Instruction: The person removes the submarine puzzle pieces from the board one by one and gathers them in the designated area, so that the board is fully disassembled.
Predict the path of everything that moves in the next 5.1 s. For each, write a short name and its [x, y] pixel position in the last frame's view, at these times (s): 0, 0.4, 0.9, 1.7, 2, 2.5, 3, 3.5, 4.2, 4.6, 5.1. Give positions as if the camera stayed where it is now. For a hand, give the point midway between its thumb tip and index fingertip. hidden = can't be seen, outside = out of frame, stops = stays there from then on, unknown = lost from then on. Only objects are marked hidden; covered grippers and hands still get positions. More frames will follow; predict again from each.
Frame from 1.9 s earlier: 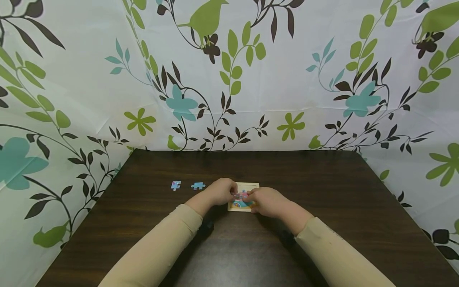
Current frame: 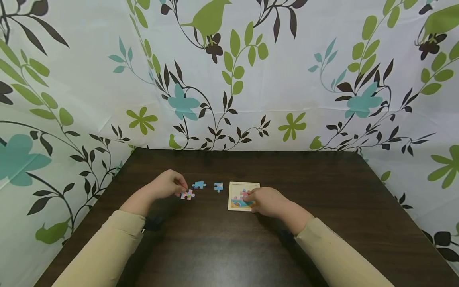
pale pink puzzle piece: [188, 195] [170, 202] [166, 206] stops
left hand: [181, 192] [164, 199] [158, 203] [226, 193] [241, 195] [244, 197] [243, 196] [242, 193] stops

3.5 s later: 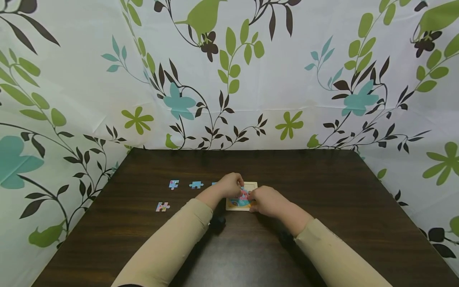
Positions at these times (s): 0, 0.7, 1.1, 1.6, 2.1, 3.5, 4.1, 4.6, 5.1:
bright pink center puzzle piece: [244, 194] [243, 195] [243, 194] [242, 193] [231, 191] [186, 208] stops
left hand: [240, 192] [240, 194] [240, 194] [239, 192] [229, 186] [186, 200] [244, 196] [246, 197] [247, 198]
right hand: [247, 209] [245, 211] [246, 211] [247, 212] [246, 214] [247, 219] [248, 219] [253, 217] unknown

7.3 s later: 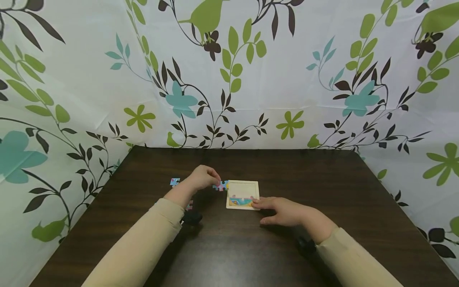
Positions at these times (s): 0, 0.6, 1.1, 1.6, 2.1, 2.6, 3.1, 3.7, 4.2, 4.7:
purple, blue and yellow puzzle piece: [221, 186] [210, 206] stops
left hand: [217, 184] [204, 203] [209, 200] [233, 204] [233, 204] [232, 203] [233, 202] [233, 202] [231, 196] [224, 193]

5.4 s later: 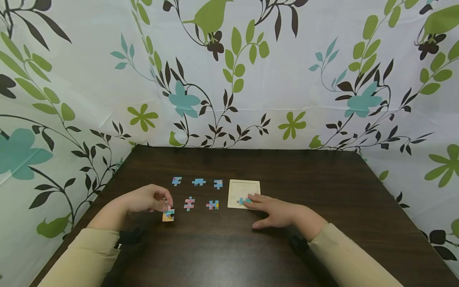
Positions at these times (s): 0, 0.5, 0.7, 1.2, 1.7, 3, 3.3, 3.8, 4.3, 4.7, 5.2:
orange and teal corner puzzle piece: [169, 215] [154, 227] stops
teal puzzle piece: [242, 201] [242, 201] [242, 201] [242, 201] [242, 201] [245, 202] [245, 202] [245, 201] [237, 198] [206, 209] [180, 228]
left hand: [166, 210] [153, 223] [152, 222] [179, 208] [240, 203] [240, 204] [240, 204] [241, 200] [231, 197] [200, 205] [174, 225]

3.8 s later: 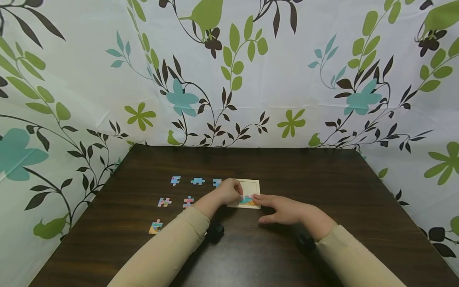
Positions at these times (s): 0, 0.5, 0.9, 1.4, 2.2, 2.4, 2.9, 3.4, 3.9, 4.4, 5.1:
teal puzzle piece: [245, 200] [236, 197] [205, 208] [178, 228] [178, 232] stops
yellow corner puzzle piece: [252, 202] [252, 202] [252, 202] [252, 202] [252, 202] [252, 202] [252, 202] [252, 202] [254, 200] [253, 198] [211, 210]
left hand: [240, 200] [230, 196] [199, 205] [173, 225] [172, 228] [178, 221] [237, 200] [251, 203] [251, 202] [250, 195] [208, 205]

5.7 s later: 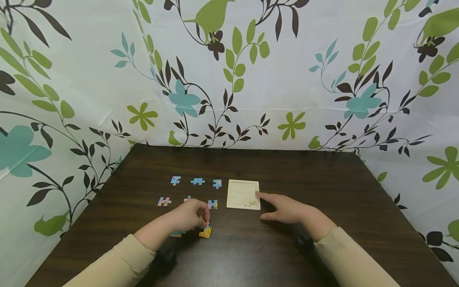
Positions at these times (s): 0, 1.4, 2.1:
left hand: [204, 228] [200, 228] [191, 189]

